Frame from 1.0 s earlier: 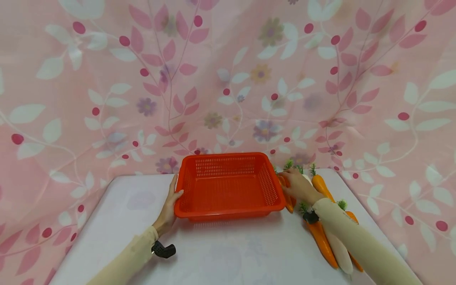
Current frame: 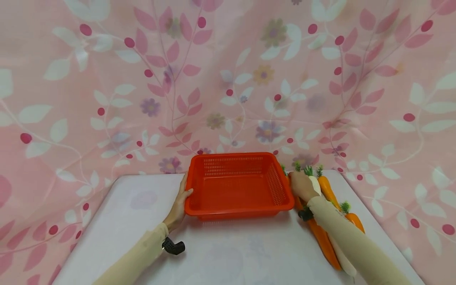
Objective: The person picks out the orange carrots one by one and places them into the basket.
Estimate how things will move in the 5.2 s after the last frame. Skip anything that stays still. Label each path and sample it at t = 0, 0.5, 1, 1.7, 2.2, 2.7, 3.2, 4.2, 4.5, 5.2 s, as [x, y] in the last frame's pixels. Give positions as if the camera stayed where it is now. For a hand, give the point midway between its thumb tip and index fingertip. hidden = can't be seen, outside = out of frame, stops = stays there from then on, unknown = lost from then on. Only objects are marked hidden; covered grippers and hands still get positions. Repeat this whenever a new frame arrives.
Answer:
orange carrot: [294, 194] [294, 193] [295, 181] [294, 164] [282, 163] [260, 166] [242, 169] [216, 180] [213, 183] [209, 187]
right hand: [287, 182] [288, 179] [293, 169] [294, 152] [281, 152] [260, 155] [242, 158] [215, 170] [211, 173] [210, 178]

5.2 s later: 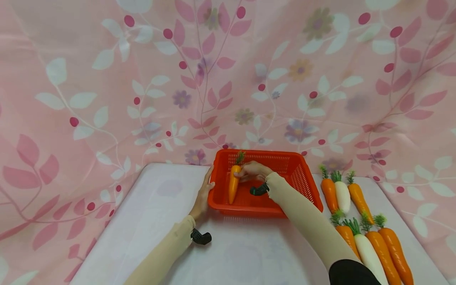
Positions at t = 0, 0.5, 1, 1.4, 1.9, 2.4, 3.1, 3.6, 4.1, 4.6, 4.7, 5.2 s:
large orange carrot: [349, 239] [349, 239] [349, 239] [349, 239] [349, 239] [349, 239] [349, 239] [349, 239] [351, 262] [353, 259] [349, 258] [346, 258]
right hand: [234, 174] [233, 175] [233, 177] [233, 179] [253, 168] [293, 154] [326, 178] [327, 185] [322, 187] [322, 189] [323, 188] [327, 185]

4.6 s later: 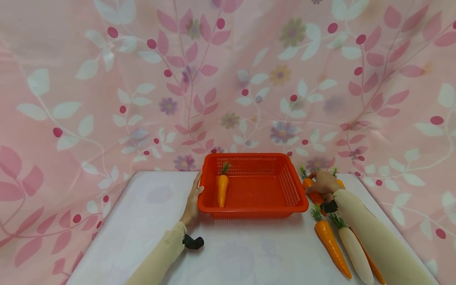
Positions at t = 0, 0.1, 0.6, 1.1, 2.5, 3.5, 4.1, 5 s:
orange carrot: [314, 195] [314, 194] [316, 194] [313, 185] [298, 164] [257, 172] [243, 178] [237, 189]
right hand: [307, 187] [308, 186] [311, 183] [313, 175] [299, 153] [259, 161] [245, 166] [236, 178]

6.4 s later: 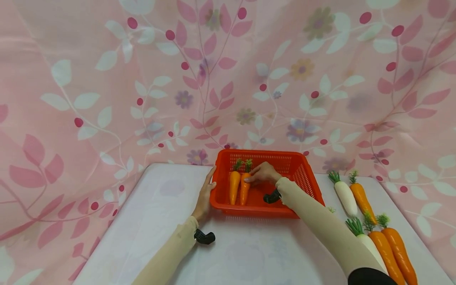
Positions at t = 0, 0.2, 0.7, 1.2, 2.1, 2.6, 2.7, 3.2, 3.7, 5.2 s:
orange carrot: [362, 201] [362, 201] [362, 201] [362, 201] [362, 201] [363, 200] [363, 200] [363, 201] [364, 202] [353, 183]
right hand: [246, 177] [246, 177] [251, 177] [300, 158] [359, 186] [357, 191] [357, 191] [356, 193] [359, 190] [343, 171]

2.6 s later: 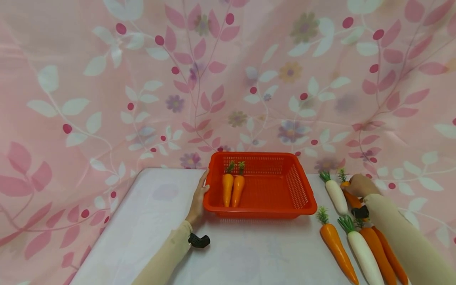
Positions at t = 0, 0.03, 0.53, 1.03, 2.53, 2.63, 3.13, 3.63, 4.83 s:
orange carrot: [353, 198] [353, 198] [353, 199] [354, 200] [342, 181] [339, 181] [321, 178] [300, 178] [260, 184]
right hand: [348, 189] [348, 189] [346, 191] [350, 188] [333, 170] [329, 169] [312, 165] [291, 166] [258, 176]

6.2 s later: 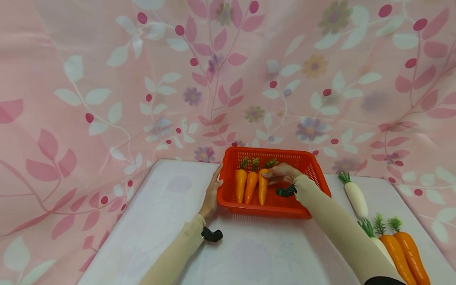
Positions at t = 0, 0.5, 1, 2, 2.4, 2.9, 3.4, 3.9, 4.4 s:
right hand: [262, 177] [264, 174] [261, 177] [284, 177] [302, 175] [340, 187] [351, 217] [347, 232] [342, 235]

